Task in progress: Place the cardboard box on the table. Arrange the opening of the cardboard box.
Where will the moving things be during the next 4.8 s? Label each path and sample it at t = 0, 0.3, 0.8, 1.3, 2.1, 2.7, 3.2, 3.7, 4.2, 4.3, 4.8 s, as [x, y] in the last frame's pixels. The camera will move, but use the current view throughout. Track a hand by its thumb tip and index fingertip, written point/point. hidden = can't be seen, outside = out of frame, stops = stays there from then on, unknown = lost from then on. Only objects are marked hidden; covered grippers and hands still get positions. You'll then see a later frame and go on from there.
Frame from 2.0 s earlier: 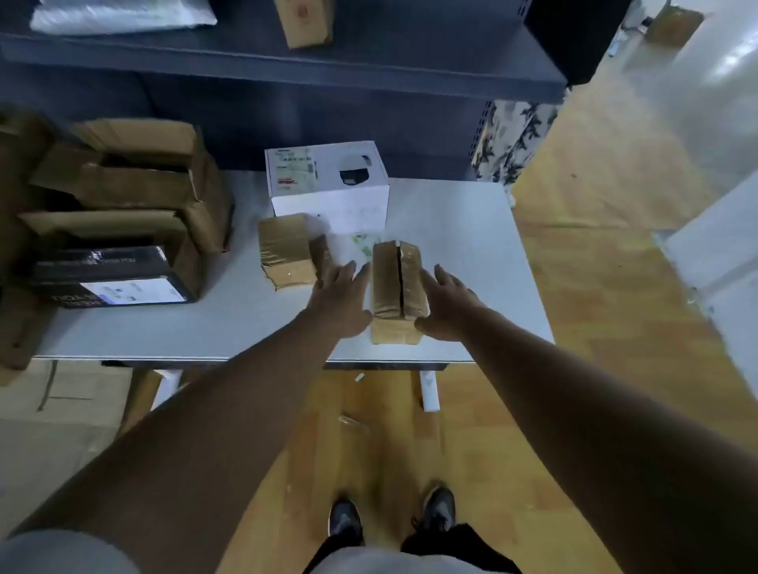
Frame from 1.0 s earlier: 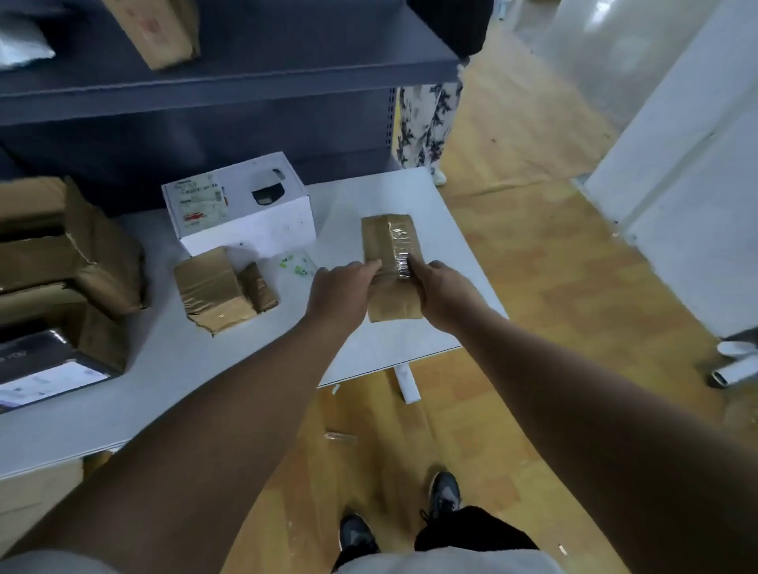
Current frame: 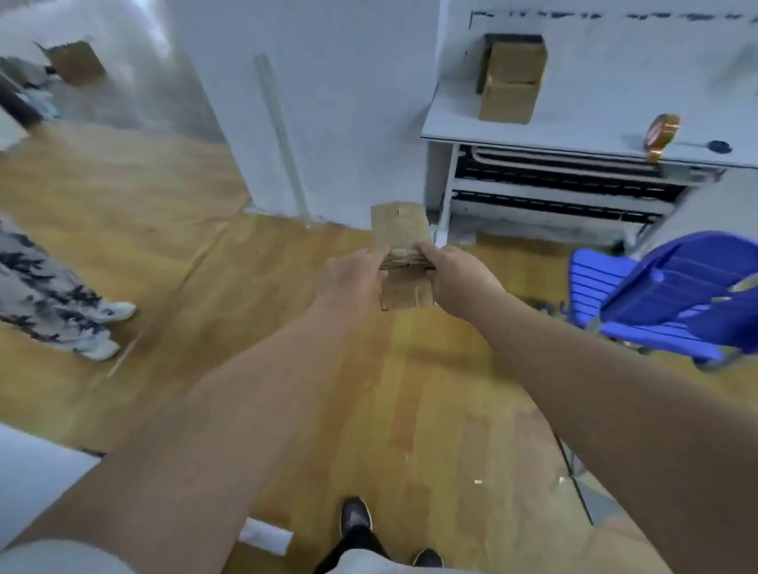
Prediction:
small brown cardboard box: [403, 256] [436, 200] [480, 132] [541, 86] [596, 49] [607, 47] [615, 46] [636, 55] [644, 67] [646, 77] [661, 101]
left hand: [382, 269]/[386, 247] [420, 206]/[424, 193] [465, 131]/[471, 126] [530, 83]/[533, 80] [585, 46]/[591, 43] [595, 45]/[600, 40] [604, 44]/[609, 40] [625, 54]/[627, 50] [637, 69]/[639, 58] [641, 72]/[644, 61] [649, 101]/[653, 89]
right hand: [432, 269]/[420, 235] [461, 214]/[454, 185] [503, 148]/[501, 123] [561, 99]/[557, 80] [608, 58]/[611, 45] [620, 50]/[619, 43] [629, 49]/[626, 41] [649, 62]/[643, 52] [655, 76]/[653, 61] [658, 80]/[655, 71] [674, 103]/[670, 98]

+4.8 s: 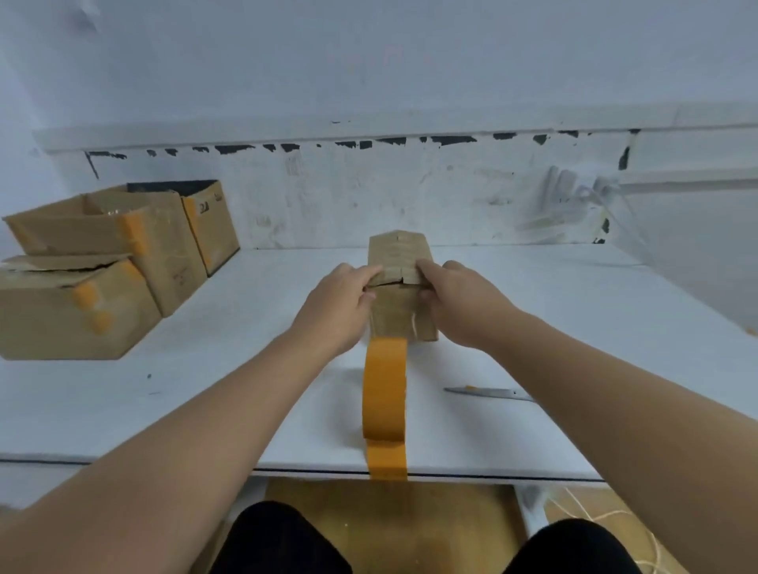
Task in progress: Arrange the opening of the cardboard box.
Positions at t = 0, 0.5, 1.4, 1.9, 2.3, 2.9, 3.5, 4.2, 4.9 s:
left hand: [371, 287]/[380, 261] [375, 297]/[381, 271] [368, 297]/[390, 274] [383, 293]/[397, 279] [388, 297]/[399, 282] [390, 303]/[400, 281] [392, 302]/[400, 284] [394, 305]/[404, 283] [399, 321]/[405, 283]
right hand: [426, 291]/[421, 277] [426, 294]/[420, 278] [436, 296]/[419, 255] [401, 295]/[393, 279] [400, 297]/[395, 279] [399, 303]/[397, 291] [401, 299]/[389, 272] [404, 302]/[397, 283] [403, 316]/[396, 275]

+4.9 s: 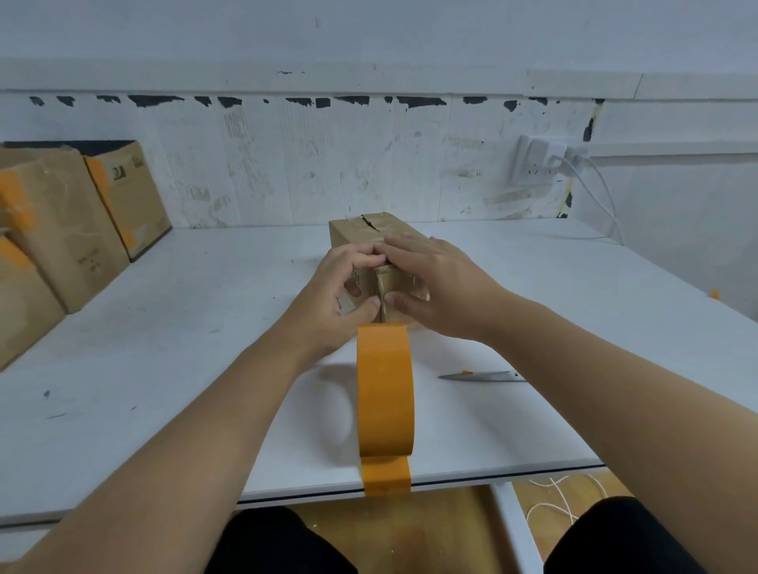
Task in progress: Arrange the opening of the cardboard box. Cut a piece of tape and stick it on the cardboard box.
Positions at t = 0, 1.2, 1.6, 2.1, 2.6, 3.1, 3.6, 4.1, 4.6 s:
small brown cardboard box: [377, 263] [380, 259] [398, 267] stops
black-handled scissors: [491, 376] [491, 376] [491, 376] [491, 376] [491, 376] [491, 376] [491, 376] [491, 376] [522, 379]
left hand: [380, 302]/[388, 257] [353, 291]/[355, 266] [334, 435]/[338, 408] [386, 494]/[385, 489] [383, 498]/[397, 491] [378, 524]/[400, 543] [404, 520]/[402, 516] [402, 530]/[401, 516] [398, 526]/[406, 543]
right hand: [385, 296]/[374, 249] [397, 285]/[375, 236] [422, 325]/[371, 279] [388, 336]/[365, 309] [389, 337]/[371, 312] [389, 336]/[370, 310] [389, 338]/[373, 308] [394, 335]/[370, 313] [541, 359]/[504, 349]

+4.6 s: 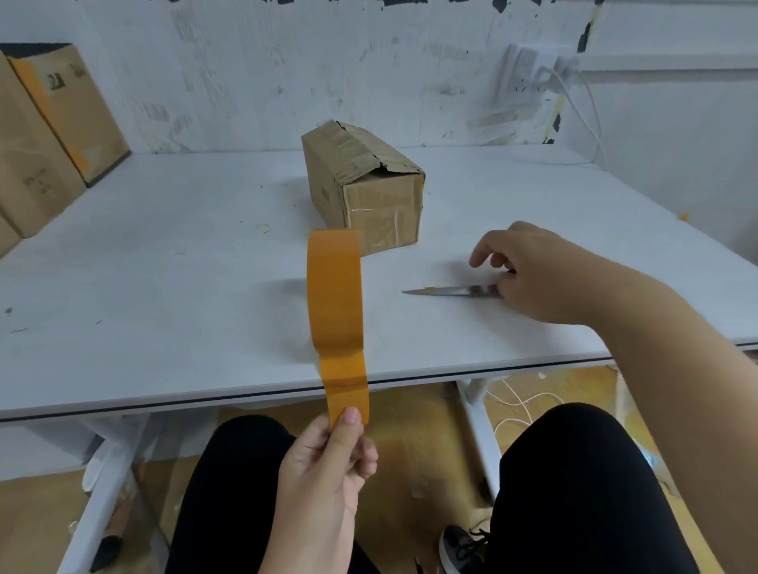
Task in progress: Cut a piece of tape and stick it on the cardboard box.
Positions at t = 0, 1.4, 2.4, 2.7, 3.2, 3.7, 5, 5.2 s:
small brown cardboard box: [364, 187] [364, 187] [364, 187] [364, 187] [364, 187] [364, 187] [344, 169] [345, 173]
black-handled scissors: [480, 290] [523, 415] [426, 398] [455, 397] [503, 312] [436, 297] stops
small piece of orange tape: hidden hidden [345, 415] [330, 437] [306, 411] [262, 193] [346, 197] [348, 201]
left hand: [355, 416]/[363, 430] [359, 412]/[373, 419] [353, 418]/[368, 425] [345, 445]/[348, 448] [327, 458]/[307, 369] [256, 183]/[257, 172] [335, 198]/[339, 195] [337, 197]/[342, 195]
right hand: [502, 274]/[468, 265] [587, 455]/[519, 369] [439, 398]/[446, 382] [481, 402]/[482, 384] [533, 319]/[530, 305] [473, 237]/[470, 234] [355, 194]/[364, 200] [357, 197]/[363, 204]

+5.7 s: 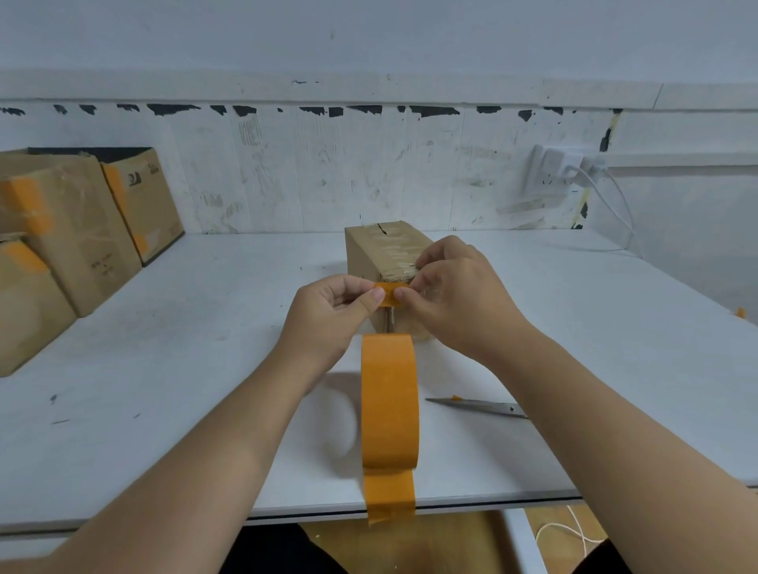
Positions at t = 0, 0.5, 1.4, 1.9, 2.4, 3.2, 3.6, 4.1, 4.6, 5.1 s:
left hand: [380, 289]/[381, 287] [381, 286]/[384, 286] [383, 282]/[384, 285] [382, 287]/[378, 283] [386, 298]/[385, 282] [381, 279]/[388, 286] [381, 273]/[389, 286] [388, 293]/[386, 285] [381, 303]/[382, 281] [381, 279]/[387, 286]
right hand: [397, 289]/[408, 297] [395, 287]/[409, 294] [398, 280]/[405, 272] stops

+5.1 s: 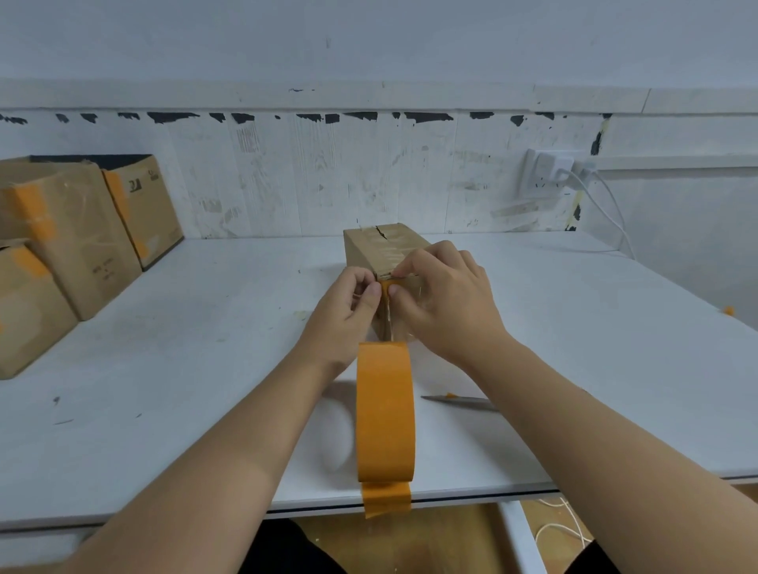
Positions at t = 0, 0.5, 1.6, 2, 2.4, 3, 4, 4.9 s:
left hand: [377, 280]/[383, 288] [380, 281]/[384, 288] [391, 289]/[377, 263] [341, 276]/[353, 251] [333, 272]/[340, 237] [356, 287]/[364, 265] [369, 285]/[358, 254] [365, 300]/[353, 251]
right hand: [395, 287]/[398, 277] [391, 278]/[396, 277] [425, 279]/[396, 259] [449, 279]/[401, 256] [387, 293]/[366, 266] [381, 285]/[366, 266] [374, 285]/[364, 267] [373, 303]/[365, 267]

